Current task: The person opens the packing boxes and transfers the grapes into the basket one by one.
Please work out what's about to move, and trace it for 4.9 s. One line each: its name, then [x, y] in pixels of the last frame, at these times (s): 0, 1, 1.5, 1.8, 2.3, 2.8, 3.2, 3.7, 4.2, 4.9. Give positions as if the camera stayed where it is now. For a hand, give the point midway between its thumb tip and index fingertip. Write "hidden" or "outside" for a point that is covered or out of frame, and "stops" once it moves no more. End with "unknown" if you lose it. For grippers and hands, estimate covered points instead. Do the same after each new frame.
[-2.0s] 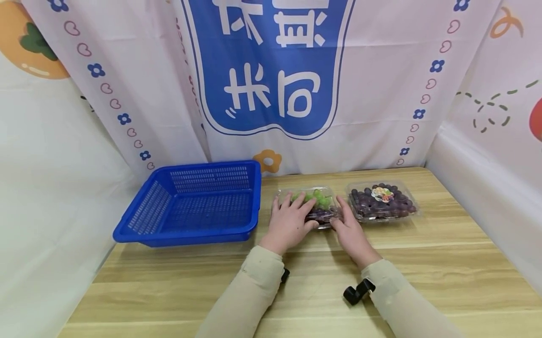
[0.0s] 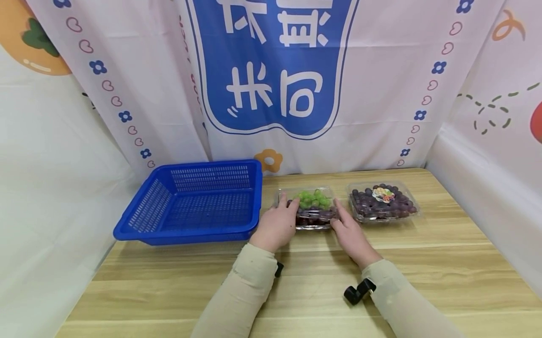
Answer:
left hand: [288, 208] [285, 187] [279, 179] [279, 178] [291, 187] [307, 203] [320, 200] stops

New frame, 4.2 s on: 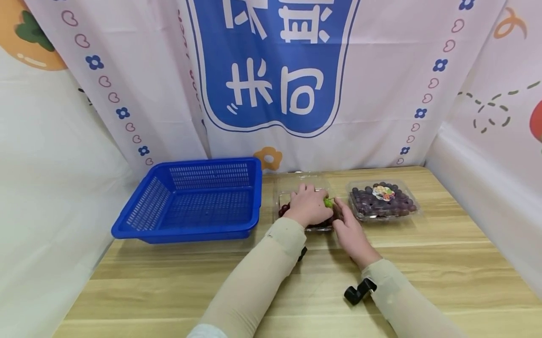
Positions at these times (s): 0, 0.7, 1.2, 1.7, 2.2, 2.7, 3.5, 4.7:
bunch of green grapes: [319, 201] [321, 200] [322, 200] [318, 193] [314, 188] [312, 184] [308, 178] [241, 178]
left hand: [322, 202] [323, 200] [322, 196] [311, 183] [303, 174] [294, 166] [292, 152] [241, 153]

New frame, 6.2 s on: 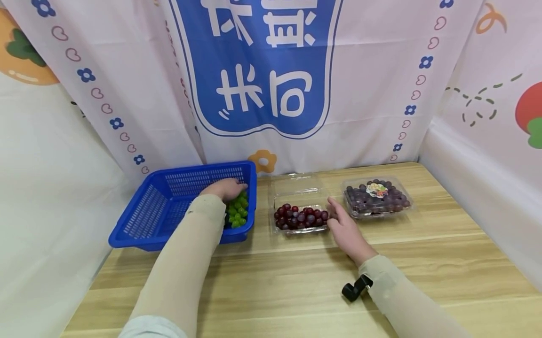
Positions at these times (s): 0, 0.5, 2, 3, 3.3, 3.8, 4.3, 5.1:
left hand: [236, 185] [236, 182] [272, 205] [291, 203] [294, 203] [300, 201] [301, 213] [301, 223]

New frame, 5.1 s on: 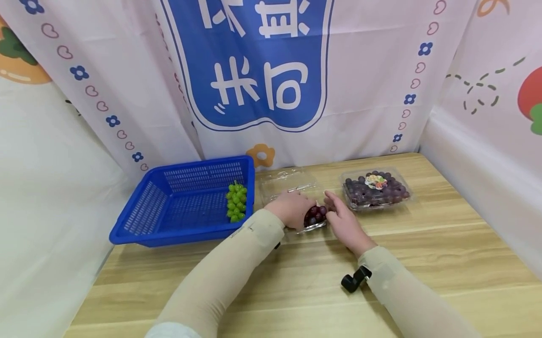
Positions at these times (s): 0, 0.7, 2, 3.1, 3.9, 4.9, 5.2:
bunch of dark red grapes: [305, 215] [307, 207] [271, 138] [225, 149] [225, 163] [206, 185] [206, 190]
left hand: [300, 217] [301, 209] [262, 123] [208, 131] [217, 145] [199, 164] [207, 172]

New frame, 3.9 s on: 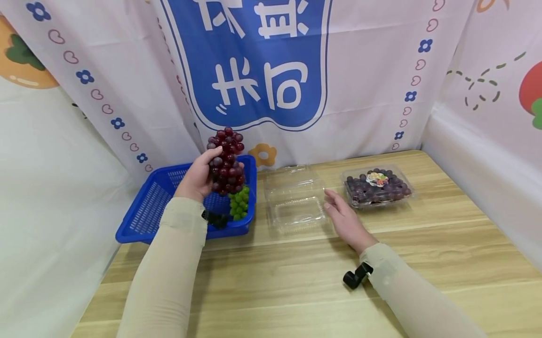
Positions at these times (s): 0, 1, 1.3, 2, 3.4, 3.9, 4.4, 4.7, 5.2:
bunch of dark red grapes: [226, 162] [208, 184] [208, 189] [216, 202] stops
left hand: [219, 145] [201, 164] [210, 172] [217, 185] [213, 170] [232, 158] [287, 155] [327, 170] [381, 187]
right hand: [318, 195] [317, 195] [318, 196] [317, 196] [321, 192] [317, 187] [400, 169] [412, 176] [414, 181]

